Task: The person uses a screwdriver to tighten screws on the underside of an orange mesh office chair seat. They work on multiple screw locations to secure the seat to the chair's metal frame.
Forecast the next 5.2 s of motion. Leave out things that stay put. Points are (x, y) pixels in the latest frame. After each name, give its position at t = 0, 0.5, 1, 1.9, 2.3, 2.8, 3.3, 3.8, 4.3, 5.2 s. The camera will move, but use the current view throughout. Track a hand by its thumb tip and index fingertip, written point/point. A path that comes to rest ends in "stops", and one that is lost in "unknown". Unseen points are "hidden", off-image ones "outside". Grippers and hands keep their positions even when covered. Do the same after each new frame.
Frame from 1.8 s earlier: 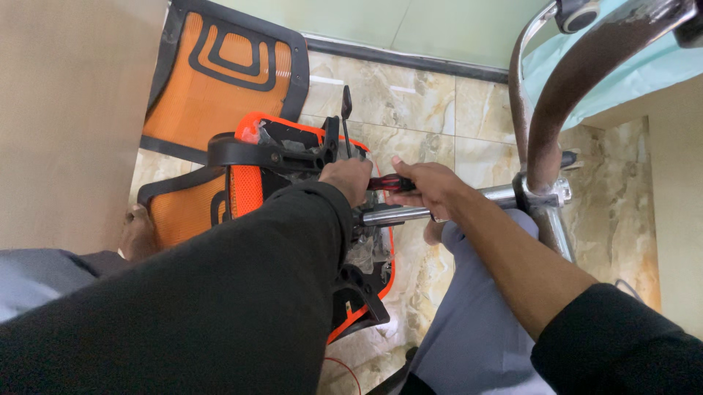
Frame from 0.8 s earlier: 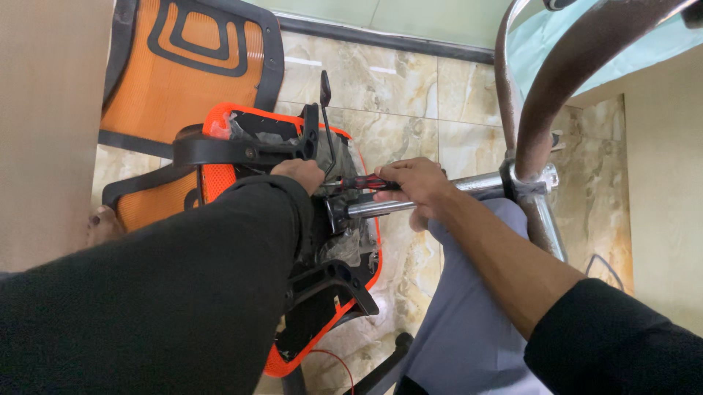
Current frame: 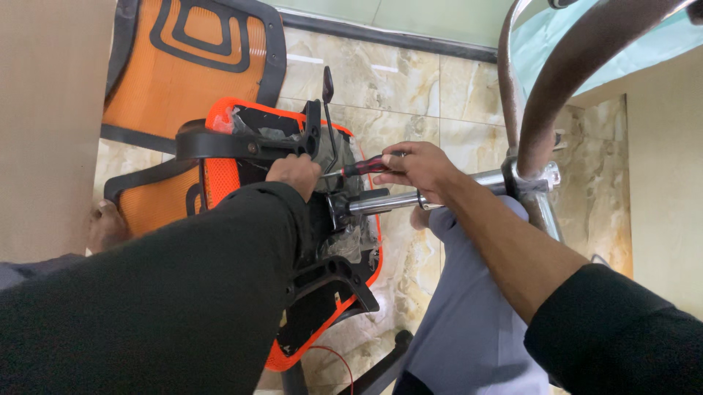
left hand: (310, 174)/(310, 174) (307, 182)/(311, 181) (305, 182)/(306, 180) (305, 187)/(305, 181) (305, 181)/(306, 179) (304, 181)/(308, 177) (311, 177)/(315, 176) (314, 177)/(317, 176) (309, 175)/(311, 175) (303, 178)/(309, 176)
right hand: (387, 156)/(382, 156) (391, 161)/(385, 164) (395, 176)/(388, 165) (394, 181)/(388, 166) (394, 182)/(387, 167) (391, 174)/(387, 169) (390, 173)/(383, 160) (391, 166)/(387, 159) (391, 163)/(385, 160) (384, 153)/(391, 176)

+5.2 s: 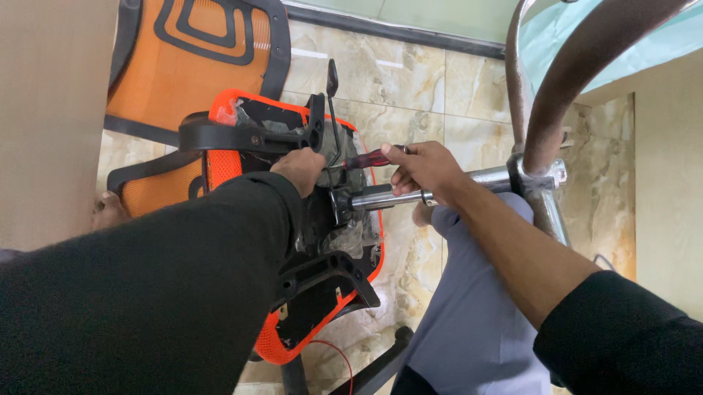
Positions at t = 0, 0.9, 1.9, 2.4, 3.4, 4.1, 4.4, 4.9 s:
red and black screwdriver: (361, 161) (362, 167) (363, 165) (362, 165) (360, 161) (364, 161) (371, 156) (380, 160)
left hand: (305, 172)/(312, 171) (310, 171)/(315, 169) (310, 174)/(313, 173) (309, 176)/(314, 173) (313, 174)/(318, 171) (335, 169)/(332, 161) (358, 177)/(357, 158) (370, 163)/(370, 149)
right hand: (388, 149)/(394, 171) (387, 177)/(384, 156) (386, 148)/(392, 170) (392, 154)/(388, 160) (380, 145)/(380, 156) (397, 159)/(389, 147) (393, 132)/(391, 156) (393, 158)/(387, 147)

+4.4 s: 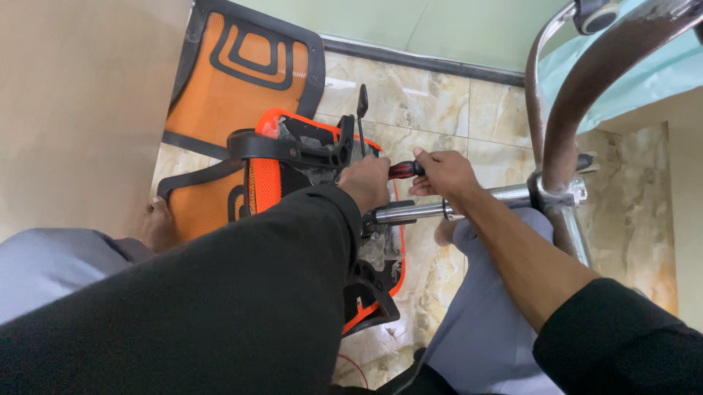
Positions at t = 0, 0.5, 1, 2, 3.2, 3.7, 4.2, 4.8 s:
left hand: (383, 190)/(383, 173) (395, 178)/(395, 166) (387, 174)/(387, 162) (388, 170)/(388, 165) (385, 172)/(385, 166) (385, 168)/(386, 163) (382, 173)/(385, 165) (384, 181)/(386, 172)
right hand: (418, 150)/(415, 172) (417, 173)/(412, 163) (402, 157)/(401, 150) (410, 159)/(411, 151) (417, 163)/(412, 157) (413, 161)/(408, 148) (410, 149)/(410, 155) (415, 168)/(415, 157)

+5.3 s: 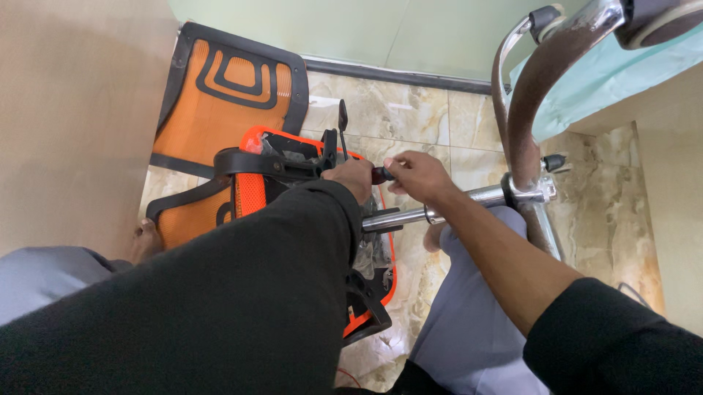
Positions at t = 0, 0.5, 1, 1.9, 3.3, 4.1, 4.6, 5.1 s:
left hand: (363, 182)/(366, 176) (362, 182)/(364, 174) (360, 189)/(358, 181) (351, 194)/(353, 188) (370, 188)/(369, 179) (370, 189)/(367, 175) stops
right hand: (387, 160)/(390, 167) (387, 153)/(395, 184) (391, 157)/(395, 184) (386, 177)/(384, 177) (393, 175)/(393, 174) (385, 150)/(397, 182) stops

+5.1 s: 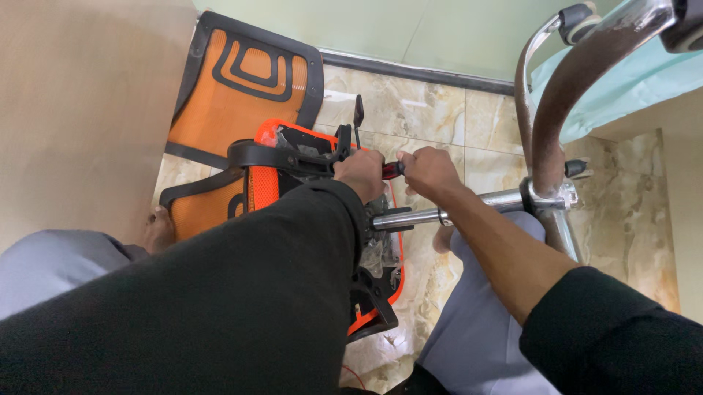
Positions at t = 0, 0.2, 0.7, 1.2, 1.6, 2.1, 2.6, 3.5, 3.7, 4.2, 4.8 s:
left hand: (384, 189)/(377, 169) (383, 185)/(378, 167) (383, 190)/(374, 171) (385, 191)/(378, 176) (382, 183)/(380, 174) (379, 183)/(377, 171) (377, 179)/(378, 171) (379, 181)/(377, 170) (375, 175)/(375, 169) (373, 179)/(373, 171) (377, 184)/(372, 172)
right hand: (396, 153)/(408, 178) (394, 143)/(406, 173) (398, 150)/(411, 185) (402, 164)/(409, 184) (397, 169)/(399, 168) (397, 163)/(400, 156) (394, 155)/(397, 160) (397, 152)/(403, 174) (388, 157)/(398, 167) (392, 152)/(400, 176) (388, 150)/(402, 187)

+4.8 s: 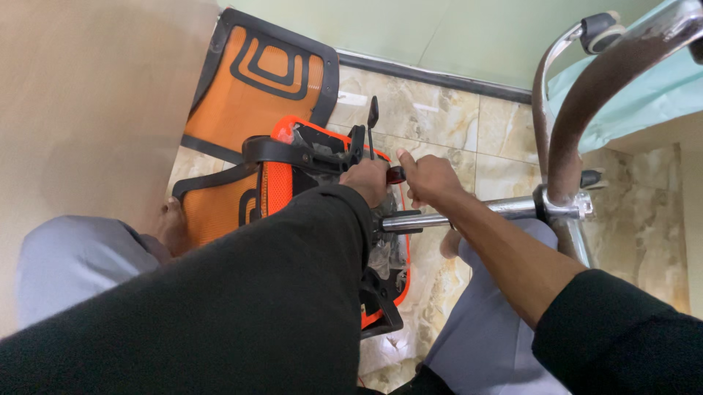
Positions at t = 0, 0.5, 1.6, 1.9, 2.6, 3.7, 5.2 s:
red and black screwdriver: (392, 176) (391, 173) (382, 194) (382, 194) (373, 197) (379, 196) (375, 219)
left hand: (388, 186)/(384, 174) (377, 185)/(376, 178) (346, 213)/(343, 203) (350, 209)/(345, 201) (354, 218)/(355, 195) (352, 220)/(351, 190) (318, 228)/(317, 208)
right hand: (402, 152)/(413, 190) (402, 169)/(403, 169) (388, 200)/(395, 195) (389, 204)/(399, 190) (368, 199)/(404, 205) (379, 215)/(399, 208) (381, 243)/(405, 241)

